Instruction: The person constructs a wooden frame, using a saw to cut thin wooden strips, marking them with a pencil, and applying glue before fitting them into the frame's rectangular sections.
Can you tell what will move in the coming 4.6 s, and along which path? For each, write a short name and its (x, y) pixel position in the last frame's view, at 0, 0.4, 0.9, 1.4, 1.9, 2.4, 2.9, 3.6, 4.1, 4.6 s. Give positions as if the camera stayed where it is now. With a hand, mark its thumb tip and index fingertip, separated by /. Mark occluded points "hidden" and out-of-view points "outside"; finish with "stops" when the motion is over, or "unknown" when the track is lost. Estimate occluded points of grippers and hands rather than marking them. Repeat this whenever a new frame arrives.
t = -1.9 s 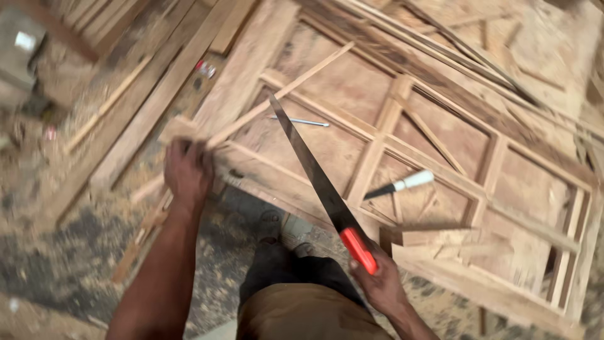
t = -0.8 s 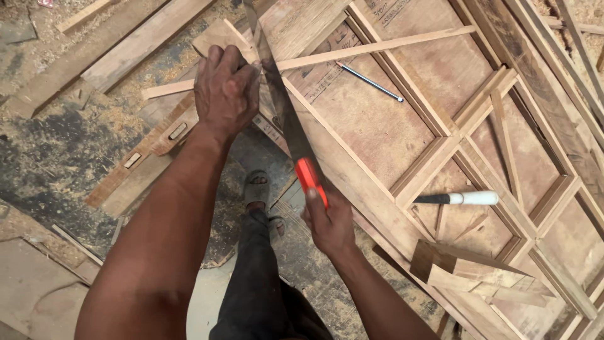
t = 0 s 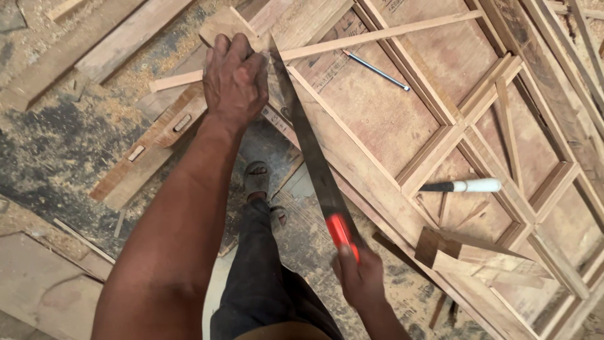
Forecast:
hand saw with orange handle: (316, 161) (296, 97) (295, 92) (296, 98) (293, 108) (299, 140) (386, 156) (466, 137) (452, 127) (452, 127)
long thin wooden strip: (340, 43) (345, 44) (352, 48) (356, 46) (351, 47) (372, 53) (368, 56) stops
short thin wooden strip: (196, 76) (198, 75) (203, 81) (204, 78) (203, 81) (204, 86) (220, 67) (249, 31) (276, 38) (267, 51)
chisel with white handle: (462, 186) (462, 186) (462, 186) (462, 186) (462, 186) (462, 186) (462, 186) (462, 186) (462, 186) (497, 196)
left hand: (262, 62)/(260, 62) (264, 70)/(263, 67) (271, 70)/(270, 65) (270, 66)/(268, 64) (270, 69)/(268, 68) (266, 75)/(265, 68) (190, 80)/(181, 72) (263, 58)/(234, 64) (290, 48)/(260, 43) (270, 55)/(253, 53)
right hand: (342, 241)/(334, 249) (319, 171)/(317, 180) (316, 168)/(313, 178) (316, 181)/(316, 179) (316, 188)/(313, 184) (314, 210)/(312, 212) (372, 227)/(392, 203) (428, 199)/(441, 195) (427, 213)/(423, 224) (455, 218)/(462, 229)

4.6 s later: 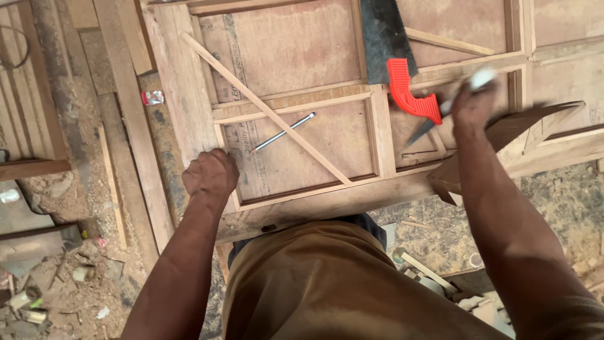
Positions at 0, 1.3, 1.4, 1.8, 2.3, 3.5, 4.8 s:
short thin wooden strip: (225, 156) (215, 169) (215, 169) (209, 171) (209, 172) (207, 167) (213, 157)
chisel with white handle: (453, 104) (227, 163) (233, 157) (251, 170) (221, 180) (248, 214) (358, 182)
left hand: (229, 158)/(221, 165) (228, 163)/(226, 173) (227, 162)/(225, 168) (237, 173)/(189, 147) (239, 173)/(192, 147) (236, 174)/(201, 130) (223, 164)/(189, 134)
right hand: (468, 84)/(484, 82) (245, 152)/(251, 133) (250, 155)/(259, 142) (264, 162)/(261, 167) (255, 167)/(242, 165) (268, 219)/(279, 205) (350, 189)/(354, 181)

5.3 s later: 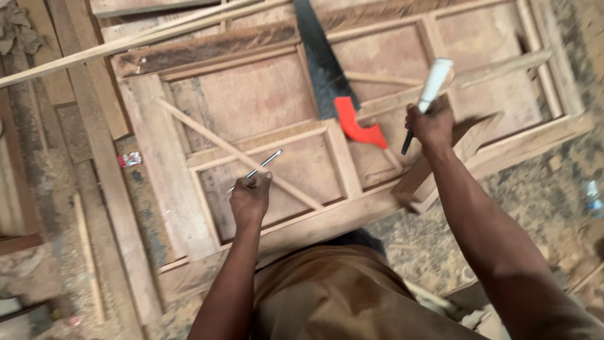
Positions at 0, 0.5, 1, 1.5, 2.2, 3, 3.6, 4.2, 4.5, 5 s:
hand saw with orange handle: (330, 80) (330, 80) (330, 80) (330, 80) (438, 67) (493, 213) (476, 211) (468, 215) (448, 212) (424, 197)
long thin wooden strip: (241, 156) (221, 134) (249, 124) (322, 211) (339, 206) (361, 213) (381, 223) (369, 220) (364, 208) (356, 206)
chisel with white handle: (424, 104) (403, 126) (407, 138) stops
left hand: (267, 176)/(251, 180) (270, 153)/(272, 146) (318, 151)/(318, 138) (335, 196)/(325, 184) (342, 155)/(350, 165) (419, 172)/(406, 172) (413, 194)/(417, 178) (400, 187)/(420, 172) (400, 186)/(413, 171) (395, 180)/(408, 163)
right hand: (410, 105)/(416, 107) (404, 133)/(404, 118) (353, 180)/(355, 183) (351, 152)/(348, 135) (445, 133)/(462, 106) (466, 269)/(461, 274) (471, 274)/(470, 277) (465, 277)/(462, 279) (453, 276)/(441, 270) (429, 250)/(424, 239)

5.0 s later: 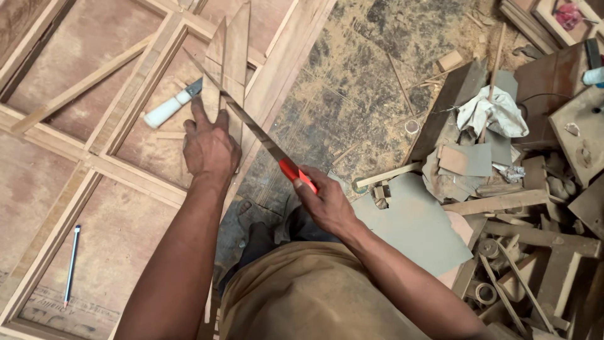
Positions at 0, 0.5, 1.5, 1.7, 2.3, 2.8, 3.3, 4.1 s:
hand saw with orange handle: (260, 135) (267, 148) (281, 135) (274, 145) (239, 108) (275, 138) (249, 107) (320, 195)
long thin wooden strip: (215, 198) (215, 208) (218, 216) (218, 218) (223, 224) (224, 223) (221, 214) (220, 217)
left hand: (227, 142)/(225, 114) (224, 127)/(190, 117) (225, 137)/(193, 130) (223, 139)/(188, 127) (227, 142)/(199, 136) (223, 130)/(192, 126) (227, 130)/(196, 124) (221, 135)/(187, 127)
right hand: (297, 181)/(297, 170) (300, 195)/(295, 179) (316, 207)/(305, 173) (312, 213)/(306, 183) (265, 174)/(263, 146) (306, 198)/(302, 170) (274, 175)/(274, 145) (377, 269)/(371, 242)

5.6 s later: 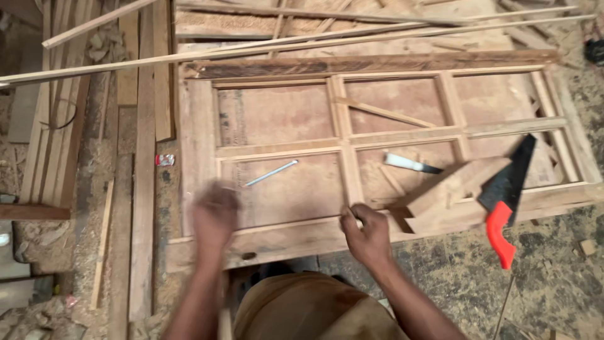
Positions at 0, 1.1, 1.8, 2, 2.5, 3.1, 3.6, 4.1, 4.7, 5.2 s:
long thin wooden strip: hidden (215, 131) (247, 123) (259, 118) (258, 131) (291, 168) (303, 182) (304, 184) (303, 192) (305, 182)
blue pencil: (271, 173) (337, 177) (336, 190) (343, 174) (346, 193) (352, 180) (358, 175) (367, 170) (384, 179) (397, 125)
left hand: (226, 185)/(236, 200) (153, 89)/(168, 88) (250, 121)/(258, 137) (258, 130)/(264, 145) (264, 127)/(264, 127) (300, 162)/(303, 161) (293, 179)/(295, 174) (286, 186)/(290, 178) (347, 183)/(346, 182) (349, 178)/(353, 176)
right hand: (348, 214)/(344, 227) (318, 196)/(318, 202) (315, 199)/(323, 195) (317, 194)/(321, 197) (332, 198)/(337, 195) (357, 189)/(352, 179) (369, 182)/(363, 175) (373, 180)/(369, 169) (386, 186)/(383, 179) (384, 143)/(388, 155)

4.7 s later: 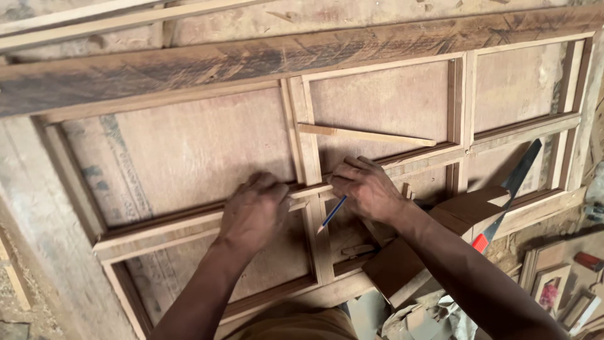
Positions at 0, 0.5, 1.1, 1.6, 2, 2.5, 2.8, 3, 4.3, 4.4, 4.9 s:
hand saw with orange handle: (505, 198) (505, 198) (505, 198) (505, 198) (505, 198) (505, 198) (505, 198) (505, 198) (486, 204) (478, 190) (531, 237)
long thin wooden strip: (217, 217) (217, 212) (218, 212) (219, 212) (216, 212) (222, 213) (219, 216) (220, 218) (333, 282) (335, 279) (346, 258)
blue pencil: (336, 210) (369, 143) (357, 129) (352, 156) (346, 160) (349, 155) (348, 156) (359, 154) (318, 278) stops
left hand: (283, 204)/(281, 195) (286, 197)/(291, 186) (286, 194)/(284, 196) (288, 193)/(284, 195) (284, 195)/(283, 197) (293, 192)/(289, 187) (289, 195)/(287, 192) (286, 197)/(285, 197) (406, 255)/(415, 236) (412, 250)/(420, 231) (420, 216)/(424, 204)
right hand: (336, 191)/(332, 182) (341, 148)/(344, 160) (349, 143)/(332, 148) (324, 175)/(320, 176) (325, 172)/(321, 168) (322, 178)/(320, 179) (327, 178)/(324, 174) (332, 176)/(332, 180) (433, 237)/(461, 228) (422, 227)/(454, 214) (489, 286)/(488, 265)

